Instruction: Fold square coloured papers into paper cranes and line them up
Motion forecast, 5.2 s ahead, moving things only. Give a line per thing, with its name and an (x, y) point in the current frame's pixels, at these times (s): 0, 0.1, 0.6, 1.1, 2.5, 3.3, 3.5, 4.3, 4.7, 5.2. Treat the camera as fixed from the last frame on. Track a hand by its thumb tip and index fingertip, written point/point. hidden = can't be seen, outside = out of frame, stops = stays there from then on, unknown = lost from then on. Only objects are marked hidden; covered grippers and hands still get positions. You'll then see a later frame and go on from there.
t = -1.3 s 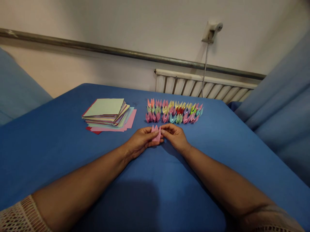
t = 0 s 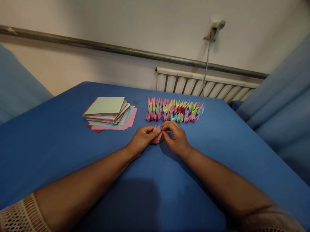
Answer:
pink paper crane: (157, 135) (157, 135) (156, 133) (157, 130) stops

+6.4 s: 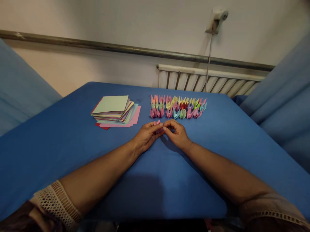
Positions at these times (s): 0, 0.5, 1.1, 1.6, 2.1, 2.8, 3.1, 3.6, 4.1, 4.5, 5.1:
left hand: (164, 125)/(161, 126) (163, 124)/(161, 126) (163, 126)/(162, 123) (159, 121)/(159, 122) (161, 123)/(162, 122) (165, 126)/(163, 123) (166, 128)/(165, 122) (164, 127)/(164, 120) (163, 129)/(162, 129) (161, 129)/(160, 130) (156, 131)/(156, 131)
right hand: (164, 128)/(163, 129) (163, 129)/(163, 129) (164, 127)/(165, 127) (165, 125)/(166, 126) (167, 124)/(167, 125) (166, 127)/(164, 126) (165, 125)/(165, 127) (164, 127)/(165, 127) (164, 129)/(164, 129) (167, 130)/(168, 131) (169, 131)/(169, 131)

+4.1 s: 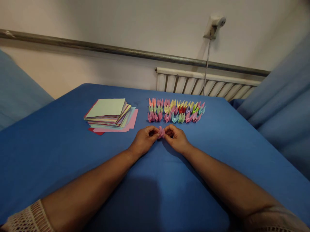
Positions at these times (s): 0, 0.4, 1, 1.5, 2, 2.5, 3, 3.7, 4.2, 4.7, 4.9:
pink paper crane: (161, 133) (162, 134) (161, 135) (161, 135) (160, 135) (159, 136) (159, 139) (158, 139) (158, 140) (158, 137) (160, 136)
left hand: (162, 134)/(161, 134) (159, 135)/(159, 136) (154, 136)/(154, 137) (156, 135)/(156, 135) (159, 134)/(157, 136) (159, 129)/(162, 129) (160, 131)/(159, 133) (160, 131)/(159, 132) (160, 130)/(158, 133) (157, 126)/(160, 125) (155, 125)/(157, 125)
right hand: (162, 135)/(163, 134) (166, 136)/(167, 137) (168, 137)/(168, 137) (166, 134)/(167, 136) (164, 136)/(165, 134) (164, 135)/(163, 135) (162, 136)/(163, 136) (162, 136)/(163, 137) (162, 136)/(163, 137) (162, 135)/(164, 136) (164, 134)/(165, 136)

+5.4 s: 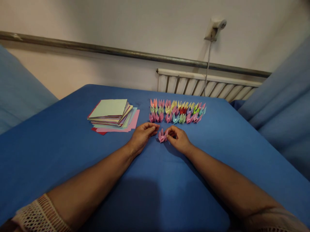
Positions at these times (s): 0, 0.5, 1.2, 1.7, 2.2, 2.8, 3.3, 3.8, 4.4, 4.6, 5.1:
pink paper crane: (163, 137) (200, 124) (204, 116) (205, 116) (205, 116) (205, 116) stops
left hand: (158, 128)/(158, 127) (158, 126)/(158, 126) (161, 126)/(160, 126) (161, 126)/(160, 127) (162, 126)/(161, 127) (161, 127)/(161, 127) (161, 127)/(160, 128) (164, 134)/(165, 135) (136, 118)/(138, 112) (124, 112)/(118, 104) (121, 112)/(117, 111)
right hand: (166, 136)/(166, 135) (202, 124)/(202, 124) (204, 114)/(206, 115) (204, 114)/(206, 114) (203, 114)/(207, 115) (204, 115)/(206, 115) (205, 116)/(206, 114) unknown

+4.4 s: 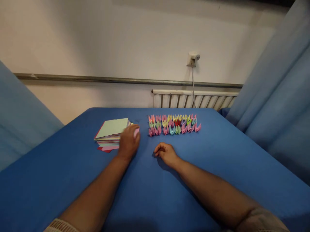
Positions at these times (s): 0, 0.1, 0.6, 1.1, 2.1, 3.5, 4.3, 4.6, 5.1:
light green square paper: (112, 127) (112, 127) (115, 125) (114, 122) (171, 138) (168, 136) (168, 151) (168, 144) (168, 144)
left hand: (140, 134)/(141, 128) (129, 130)/(124, 124) (126, 130)/(122, 130) (116, 127)/(115, 128) (162, 156)/(168, 155) (160, 140)/(156, 137) (158, 157)/(162, 153) (160, 149)/(158, 150) (159, 151)/(165, 149)

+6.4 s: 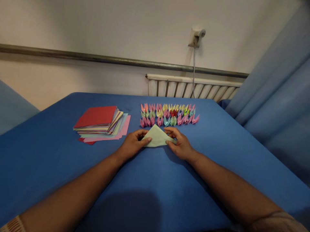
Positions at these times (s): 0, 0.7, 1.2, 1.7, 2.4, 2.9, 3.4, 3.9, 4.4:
left hand: (153, 139)/(152, 133) (154, 142)/(153, 143) (151, 138)/(151, 138) (146, 139)/(148, 133) (157, 169)/(148, 145) (162, 164)/(157, 143) (162, 164)/(160, 144) (155, 162)/(144, 144) (167, 160)/(163, 137)
right hand: (167, 142)/(164, 130) (164, 142)/(166, 145) (168, 135)/(169, 136) (158, 154)/(154, 143) (158, 156)/(153, 144) (165, 154)/(161, 146) (174, 141)/(174, 136) (165, 151)/(163, 146) (160, 152)/(158, 140)

